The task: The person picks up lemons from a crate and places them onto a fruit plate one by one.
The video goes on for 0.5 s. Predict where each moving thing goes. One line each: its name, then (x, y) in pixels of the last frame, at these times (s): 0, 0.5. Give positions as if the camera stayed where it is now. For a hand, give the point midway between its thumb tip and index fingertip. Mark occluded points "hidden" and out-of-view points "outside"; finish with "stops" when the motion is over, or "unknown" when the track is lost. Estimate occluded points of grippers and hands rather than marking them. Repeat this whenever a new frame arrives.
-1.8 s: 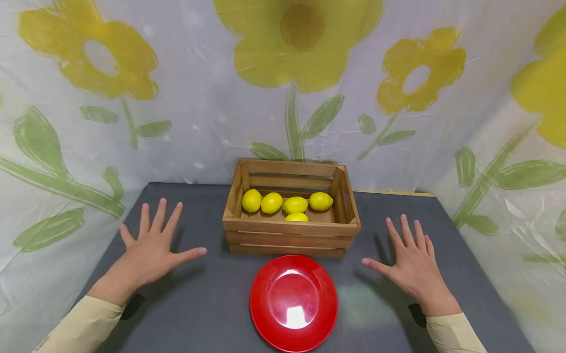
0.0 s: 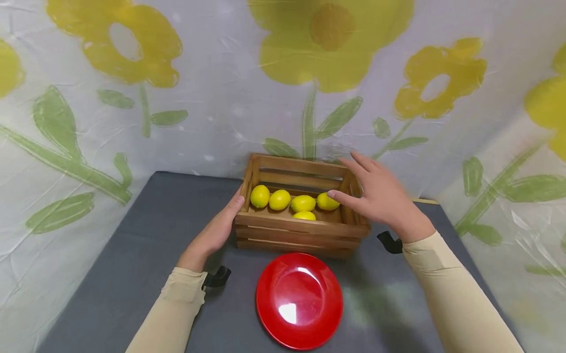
right hand: (330, 176) (286, 178)

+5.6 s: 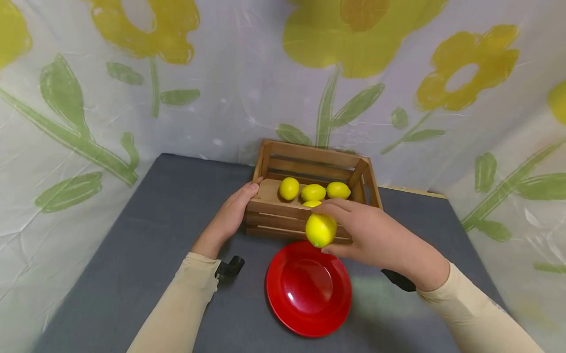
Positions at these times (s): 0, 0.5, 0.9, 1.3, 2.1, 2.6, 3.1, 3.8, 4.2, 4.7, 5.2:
yellow lemon: (321, 228) (304, 262) (298, 270) (294, 273) stops
right hand: (314, 235) (296, 264) (290, 272) (287, 275) (289, 268) (300, 224) (308, 178) (302, 186) (303, 188) stops

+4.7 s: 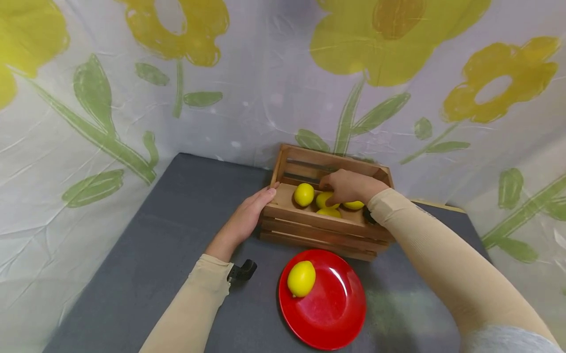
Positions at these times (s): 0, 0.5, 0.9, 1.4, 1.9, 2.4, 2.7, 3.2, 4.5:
yellow lemon: (326, 200) (327, 202) (327, 203) (328, 205) (328, 206) (329, 207) (328, 206) (329, 207) (343, 188)
right hand: (317, 197) (318, 199) (317, 202) (315, 204) (317, 205) (316, 208) (316, 208) (317, 208) (333, 191)

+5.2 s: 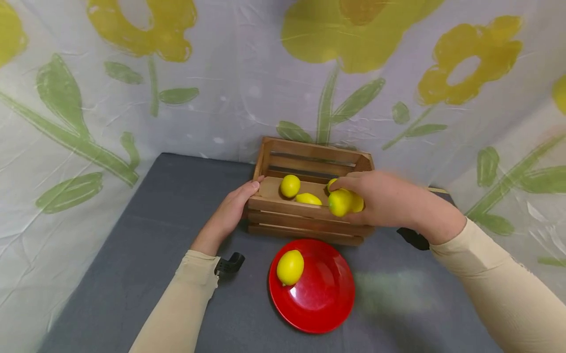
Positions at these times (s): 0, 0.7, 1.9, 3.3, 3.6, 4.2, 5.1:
yellow lemon: (344, 202) (324, 254) (318, 260) stops
right hand: (332, 208) (315, 259) (309, 265) (314, 217) (316, 184) (320, 179) (327, 187)

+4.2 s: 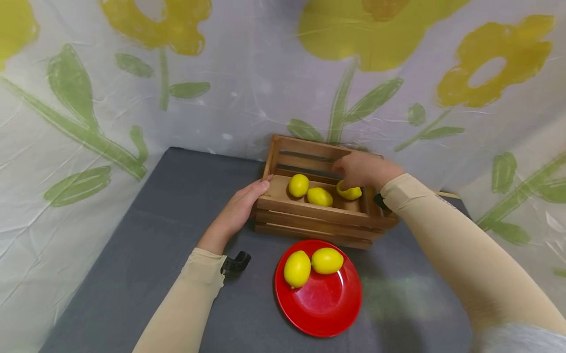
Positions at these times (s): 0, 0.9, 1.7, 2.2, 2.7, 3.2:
yellow lemon: (349, 191) (346, 196) (344, 199) (343, 196) (348, 182) (367, 193)
right hand: (330, 180) (336, 188) (330, 197) (331, 194) (338, 183) (354, 196)

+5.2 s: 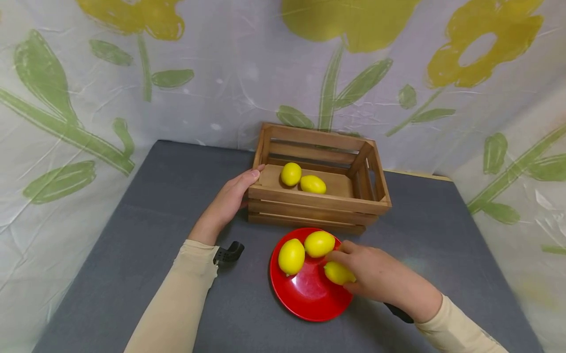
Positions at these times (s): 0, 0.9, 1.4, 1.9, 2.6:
right hand: (330, 275) (325, 278) (333, 251) (326, 197) (313, 169)

